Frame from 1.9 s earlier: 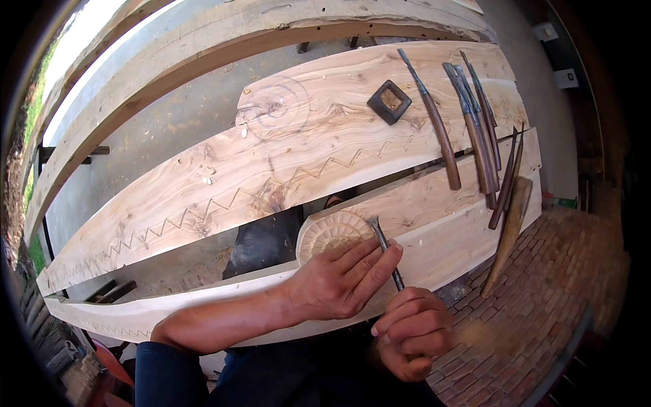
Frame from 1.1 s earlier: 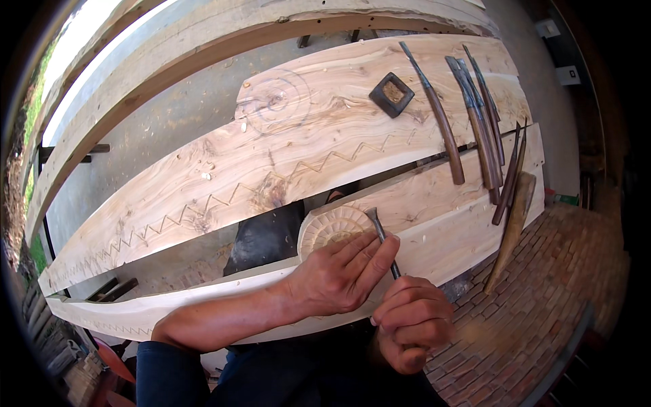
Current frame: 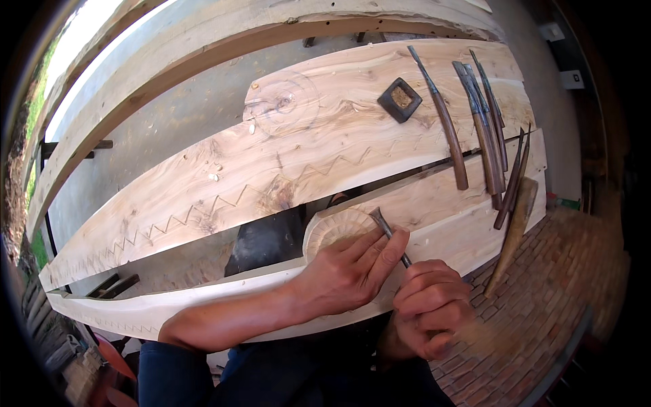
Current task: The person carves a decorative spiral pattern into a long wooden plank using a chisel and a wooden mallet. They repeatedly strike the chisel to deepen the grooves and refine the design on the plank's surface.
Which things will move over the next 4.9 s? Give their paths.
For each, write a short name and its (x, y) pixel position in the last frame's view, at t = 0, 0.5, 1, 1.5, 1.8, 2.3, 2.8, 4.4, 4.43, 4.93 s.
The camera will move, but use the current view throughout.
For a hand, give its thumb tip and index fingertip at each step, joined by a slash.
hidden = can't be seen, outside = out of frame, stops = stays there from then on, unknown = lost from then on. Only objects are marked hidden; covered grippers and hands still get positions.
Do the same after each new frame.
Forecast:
long steel carving chisel with wooden handle: (406, 260) (427, 290) (432, 294) (397, 285) (397, 282) (397, 279) (397, 276) (413, 262) (414, 262) (407, 267)
left hand: (375, 269)/(397, 230) (388, 279)/(406, 257) (350, 236)/(350, 215) (370, 268)/(397, 243) (378, 263)/(396, 244) (372, 263)/(396, 240) (373, 261)/(395, 239) (370, 264)/(402, 230) (369, 265)/(402, 230) (368, 265)/(397, 232)
right hand: (440, 354)/(413, 321) (462, 378)/(435, 353) (453, 380)/(429, 351) (403, 385)/(387, 344) (393, 371)/(390, 339) (386, 364)/(391, 338) (402, 365)/(390, 336) (464, 344)/(428, 319) (466, 345)/(428, 319) (434, 358)/(412, 326)

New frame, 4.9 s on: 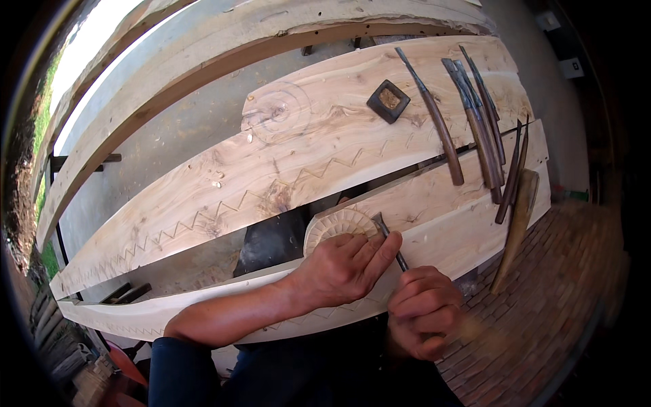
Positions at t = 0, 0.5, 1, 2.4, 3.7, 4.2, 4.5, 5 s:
long steel carving chisel with wooden handle: (403, 263) (398, 269) (404, 272) (407, 285) (393, 283) (394, 281) (396, 279) (395, 276)
left hand: (368, 264)/(393, 230) (371, 264)/(396, 234) (371, 264)/(397, 238) (376, 269)/(396, 249) (375, 270)/(393, 250) (377, 265)/(391, 249) (379, 263)/(392, 248) (371, 267)/(396, 239)
right hand: (429, 352)/(409, 321) (409, 350)/(404, 326) (429, 348)/(409, 328) (445, 379)/(419, 346) (375, 368)/(382, 339) (380, 366)/(386, 338) (386, 366)/(390, 338) (399, 365)/(392, 334)

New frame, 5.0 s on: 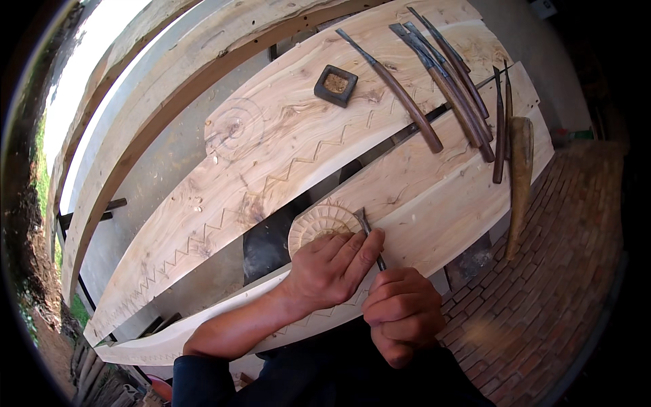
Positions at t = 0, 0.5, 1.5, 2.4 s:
long steel carving chisel with wooden handle: (381, 264) (383, 282) (378, 274) (383, 273)
left hand: (362, 258)/(379, 225) (366, 267)/(383, 246) (366, 260)/(377, 240) (367, 270)/(380, 245)
right hand: (390, 361)/(386, 326) (377, 386)/(372, 344) (398, 378)/(368, 334) (406, 376)/(379, 334)

